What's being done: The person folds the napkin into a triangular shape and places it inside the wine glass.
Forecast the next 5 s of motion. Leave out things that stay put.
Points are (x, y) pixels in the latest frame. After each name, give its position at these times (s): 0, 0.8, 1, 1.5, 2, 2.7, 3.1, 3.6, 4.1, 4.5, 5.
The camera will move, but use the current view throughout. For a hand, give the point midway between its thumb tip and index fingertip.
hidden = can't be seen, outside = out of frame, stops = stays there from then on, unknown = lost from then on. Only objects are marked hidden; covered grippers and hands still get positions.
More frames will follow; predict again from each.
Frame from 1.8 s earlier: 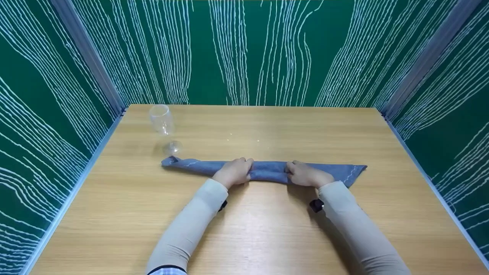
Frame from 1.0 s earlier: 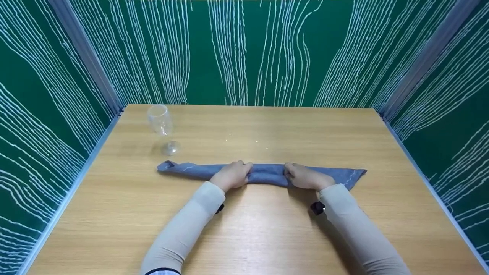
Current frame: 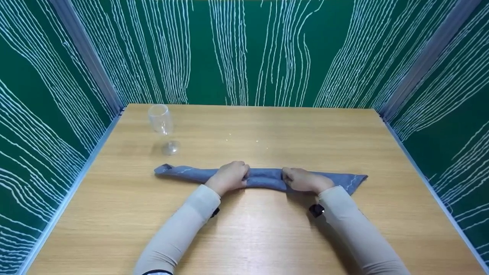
left hand: (255, 178) (254, 183) (254, 181) (253, 176) (253, 174) (255, 174) (257, 173) (257, 171) stops

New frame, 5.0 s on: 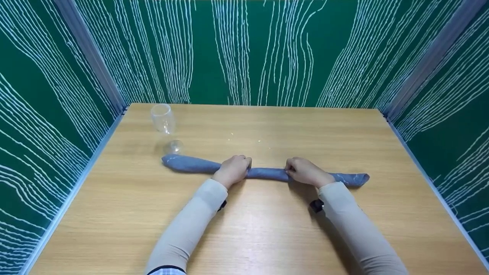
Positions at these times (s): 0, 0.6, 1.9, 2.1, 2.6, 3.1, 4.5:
left hand: (259, 167) (259, 171) (259, 178) (260, 176) stops
right hand: (296, 171) (297, 176) (297, 176) (297, 175) (296, 174) (295, 181) (296, 174)

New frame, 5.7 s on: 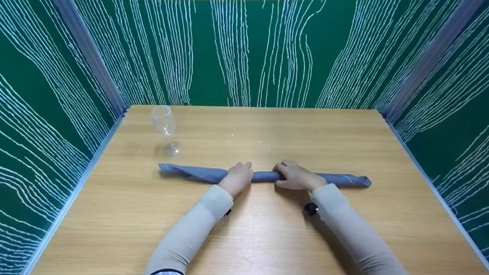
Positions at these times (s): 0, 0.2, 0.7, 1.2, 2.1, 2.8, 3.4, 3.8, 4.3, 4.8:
blue cloth napkin: (265, 176) (264, 176) (264, 176) (264, 174) (268, 164) (269, 153) (271, 140) (273, 132) (275, 118) (278, 113)
left hand: (257, 175) (257, 175) (259, 176) (263, 174) (270, 170) (273, 158) (276, 141) (278, 130) (281, 117) (285, 111)
right hand: (285, 176) (281, 176) (283, 177) (282, 174) (287, 165) (285, 157) (289, 145) (294, 139) (298, 124) (299, 119)

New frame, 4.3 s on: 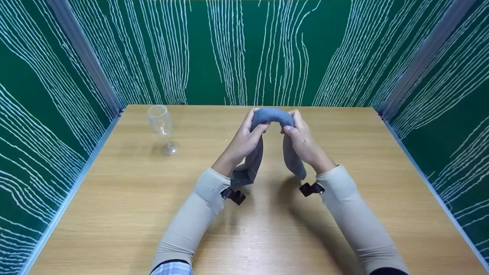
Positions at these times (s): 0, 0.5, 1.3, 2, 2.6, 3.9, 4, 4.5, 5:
blue cloth napkin: (272, 116) (275, 112) (271, 150) (270, 150) (274, 149) (331, 138) (335, 139) (350, 145) (357, 146)
left hand: (278, 115) (282, 109) (290, 116) (286, 115) (289, 120) (255, 145) (252, 146) (225, 147) (186, 142)
right hand: (294, 122) (296, 117) (286, 123) (280, 126) (279, 146) (337, 127) (342, 127) (357, 127) (366, 126)

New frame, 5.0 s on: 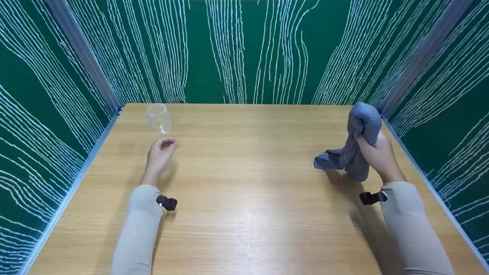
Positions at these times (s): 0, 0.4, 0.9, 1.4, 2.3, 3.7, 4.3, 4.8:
clear wine glass: (162, 126) (162, 126) (162, 127) (162, 127) (177, 132) (240, 145) (257, 150) (262, 151)
left hand: (186, 140) (175, 137) (177, 133) (178, 132) (191, 138) (251, 151) (267, 156) (272, 156)
right hand: (365, 124) (365, 131) (362, 132) (362, 132) (366, 126) (364, 121) (360, 128) (355, 124)

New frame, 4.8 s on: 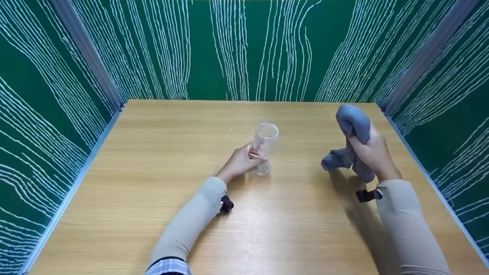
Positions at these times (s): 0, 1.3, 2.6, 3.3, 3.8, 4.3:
blue cloth napkin: (352, 144) (318, 140) (305, 132) (319, 133) (332, 124) (343, 116)
left hand: (274, 154) (308, 123) (300, 113) (291, 109) (290, 117) (292, 116)
right hand: (359, 122) (320, 133) (318, 140) (299, 138) (329, 111) (332, 107)

